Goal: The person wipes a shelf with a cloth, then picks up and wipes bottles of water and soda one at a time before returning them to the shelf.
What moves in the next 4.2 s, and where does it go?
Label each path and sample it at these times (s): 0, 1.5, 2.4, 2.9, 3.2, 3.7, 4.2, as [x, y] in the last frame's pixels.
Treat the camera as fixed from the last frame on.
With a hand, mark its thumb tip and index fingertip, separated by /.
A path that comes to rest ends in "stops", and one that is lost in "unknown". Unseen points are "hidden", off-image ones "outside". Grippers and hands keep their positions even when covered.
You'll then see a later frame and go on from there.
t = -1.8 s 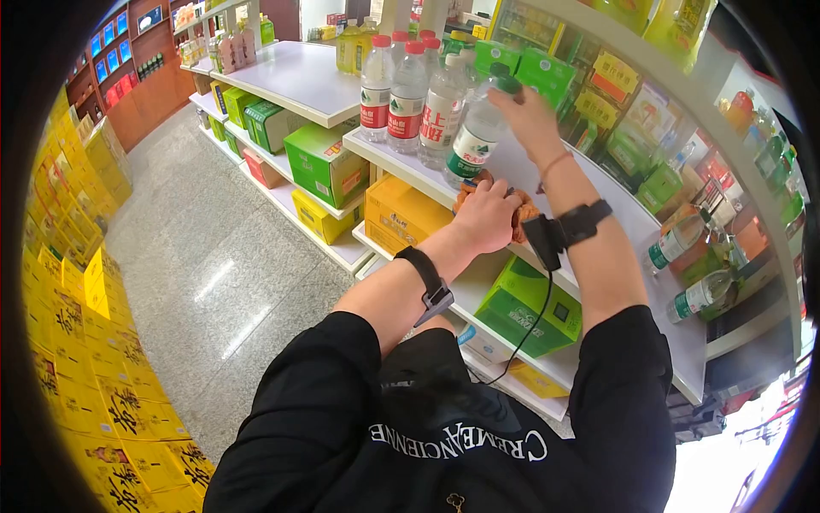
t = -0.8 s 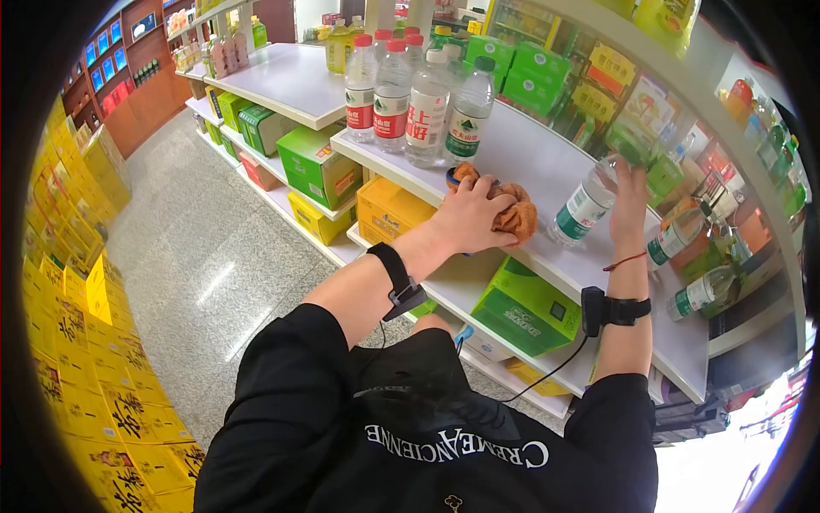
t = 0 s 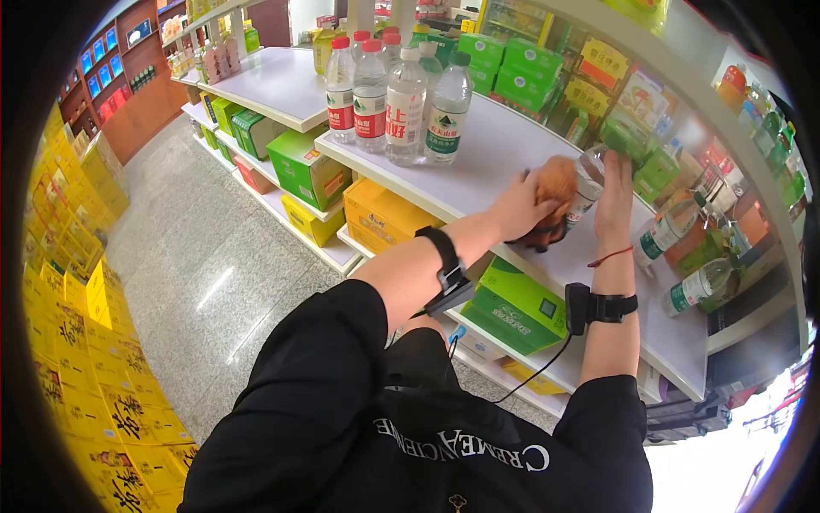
orange cloth with dark trim: [551, 199] [567, 162] [575, 167] [569, 176] [590, 160] [560, 189] [576, 170]
green-label water bottle: [587, 183] [563, 204] [565, 212] [583, 198] [567, 208] [583, 195] [565, 212]
left hand: [553, 205]/[544, 174] [570, 161]/[556, 130] [576, 161]/[564, 129] [564, 175]/[552, 147] [585, 158]/[573, 129] [557, 187]/[547, 161] [577, 176]/[562, 140]

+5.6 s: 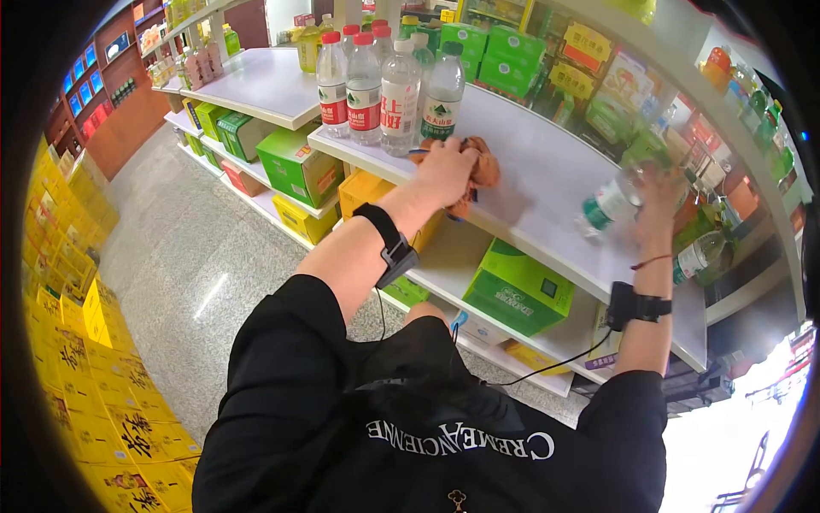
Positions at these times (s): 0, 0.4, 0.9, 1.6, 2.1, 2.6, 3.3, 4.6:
orange cloth with dark trim: [474, 168] [468, 171] [467, 171] [465, 166] [461, 167] [465, 170] [568, 97] [528, 186]
green-label water bottle: [615, 200] [684, 259] [672, 256] [683, 254] stops
green-label water bottle: [442, 99] [442, 99] [442, 99] [442, 99] [444, 100] [573, 162] [564, 179] [567, 176]
left hand: [466, 177]/[474, 156] [466, 181]/[462, 160] [469, 194]/[464, 160] [467, 192]/[464, 159] [467, 192]/[462, 158] [464, 195]/[461, 164] [572, 107]/[539, 70] [526, 200]/[521, 173]
right hand: [643, 175]/[646, 161] [707, 230]/[713, 225] [701, 224]/[711, 222] [581, 111]/[589, 99] [449, 64]/[457, 66] [606, 121]/[598, 113] [598, 143]/[598, 129] [590, 142]/[596, 134]

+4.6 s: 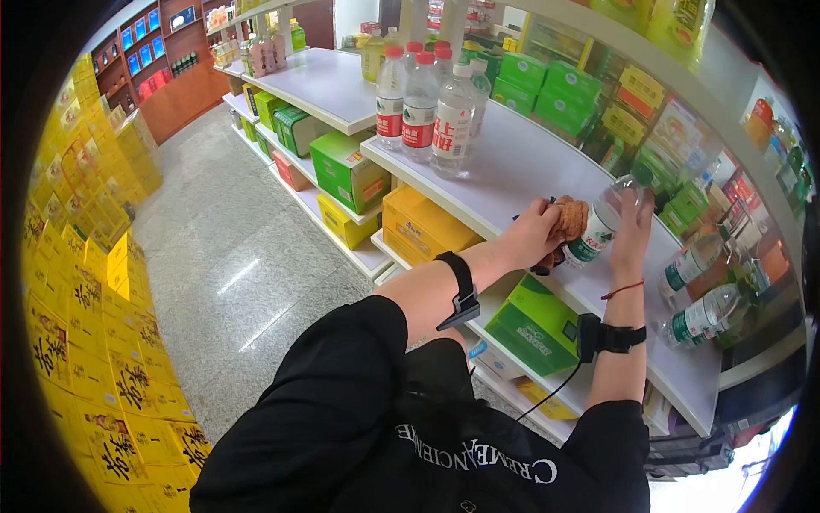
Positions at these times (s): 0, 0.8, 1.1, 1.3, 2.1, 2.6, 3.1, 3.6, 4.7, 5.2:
orange cloth with dark trim: [565, 226] [577, 218] [586, 201] [610, 164] [619, 160] [565, 224] [606, 173] [579, 191] [618, 163] [533, 215]
green-label water bottle: [603, 221] [606, 211] [609, 212] [591, 220] [590, 221] [600, 205] [585, 223] [594, 211] [587, 221] [588, 214]
left hand: [561, 239]/[560, 212] [573, 233]/[566, 193] [582, 214]/[572, 176] [614, 176]/[594, 133] [617, 178]/[601, 131] [562, 241]/[554, 206] [605, 192]/[591, 148] [580, 203]/[568, 165] [614, 176]/[598, 135] [517, 234]/[537, 206]
right hand: [629, 189]/[637, 182] [636, 190]/[637, 174] [621, 185]/[634, 173] [626, 184]/[633, 172] [635, 188]/[630, 172] [624, 185]/[626, 171] [627, 187]/[621, 171] [628, 191]/[620, 173] [632, 194]/[619, 179] [598, 200]/[619, 178]

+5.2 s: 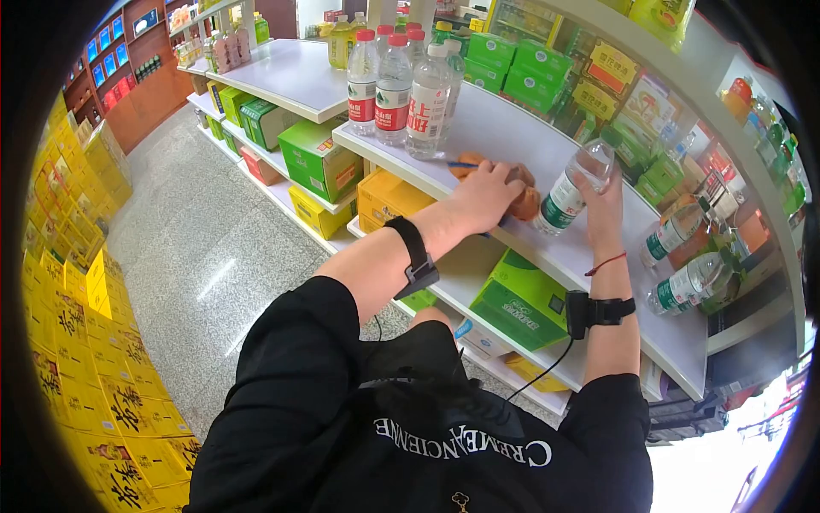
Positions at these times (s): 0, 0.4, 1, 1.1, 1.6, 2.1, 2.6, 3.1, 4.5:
orange cloth with dark trim: [515, 192] [484, 178] [480, 176] [480, 175] [481, 176] [458, 162] [473, 171] [497, 166] [569, 180]
green-label water bottle: [573, 189] [674, 279] [706, 332] [705, 332] [710, 324] stops
white-capped bottle with red lettering: [428, 103] [428, 103] [428, 103] [428, 103] [428, 103] [427, 103] [514, 109] [588, 193] [591, 193]
left hand: [500, 212]/[518, 183] [477, 191]/[484, 171] [481, 208]/[481, 168] [481, 207]/[482, 169] [479, 204]/[480, 168] [476, 201]/[478, 167] [474, 205]/[476, 168] [491, 183]/[490, 151] [568, 199]/[554, 161]
right hand: [580, 174]/[599, 153] [692, 273]/[708, 261] [722, 315]/[736, 323] [721, 314]/[736, 322] [682, 218]/[687, 208] [429, 62]/[447, 55] [546, 83]/[556, 76] [624, 162]/[620, 149] [610, 163]/[616, 146]

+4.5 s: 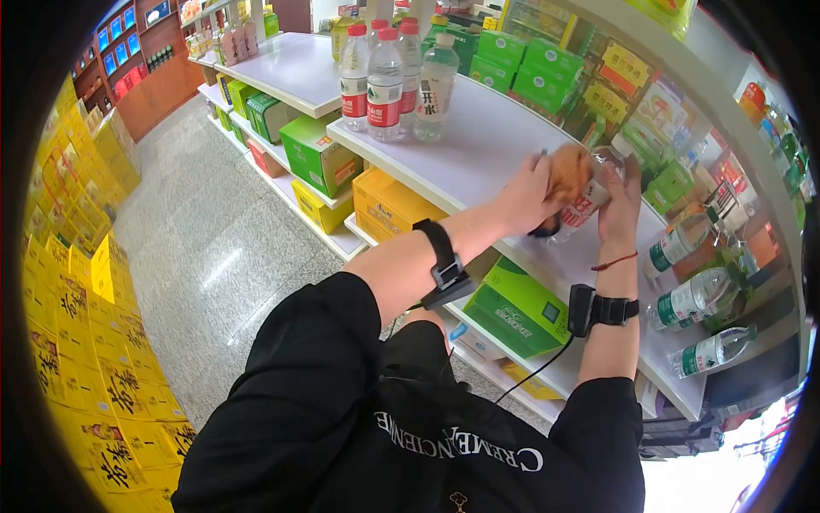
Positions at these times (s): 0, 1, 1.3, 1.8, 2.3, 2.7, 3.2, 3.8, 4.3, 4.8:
orange cloth with dark trim: [564, 182] [552, 205] [610, 136] [549, 207] [598, 148] [543, 212] [460, 172] [455, 169] [455, 166] [447, 162]
white-capped bottle with red lettering: [588, 196] [586, 191] [583, 201] [587, 189] [581, 203] [590, 190] [680, 281] [678, 300] stops
left hand: [562, 203]/[548, 161] [546, 221]/[540, 188] [613, 157]/[591, 110] [543, 224]/[538, 184] [598, 167]/[580, 126] [531, 226]/[538, 197] [446, 176]/[458, 160] [447, 183]/[449, 161] stops
right hand: [608, 164]/[616, 146] [631, 173]/[620, 156] [630, 174]/[622, 156] [632, 175]/[621, 159] [629, 181]/[624, 165] [594, 181]/[620, 160] [689, 270]/[709, 261] [689, 289]/[722, 291] [563, 138]/[578, 122] [433, 68]/[464, 61]

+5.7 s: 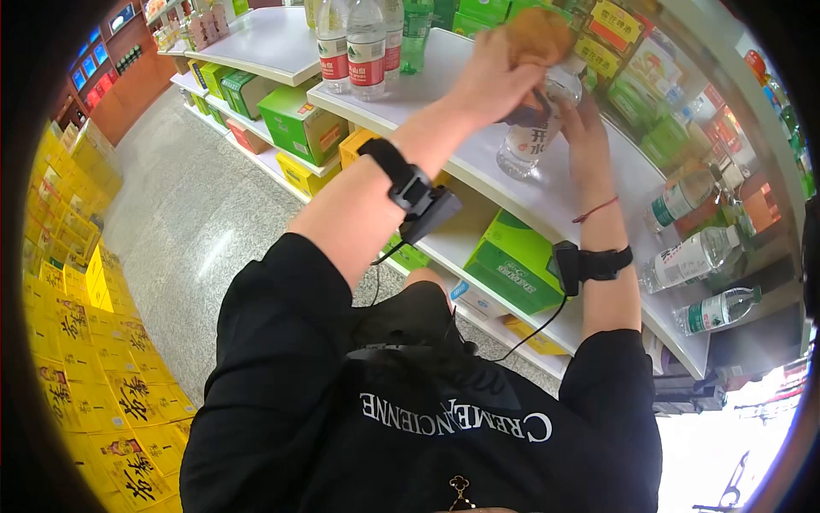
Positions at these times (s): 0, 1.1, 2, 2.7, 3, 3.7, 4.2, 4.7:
orange cloth with dark trim: [536, 54] [505, 139] [505, 141] [625, 136] [569, 123] [571, 127] [575, 119] [580, 193]
white-capped bottle with black lettering: [538, 124] [542, 116] [546, 113] [540, 157] [526, 143] [525, 148] [528, 128] [533, 112]
left hand: [537, 70]/[516, 35] [507, 153]/[497, 121] [494, 162]/[487, 118] [613, 102]/[604, 74] [564, 73]/[576, 49] [562, 70]/[574, 52] [558, 63]/[559, 50] [571, 69]/[555, 48]
right hand: [563, 98]/[569, 82] [567, 101]/[571, 83] [569, 110]/[576, 90] [644, 137]/[654, 122] [573, 120]/[583, 101] [577, 127]/[593, 109] [587, 112]/[606, 86] [588, 202]/[594, 172]

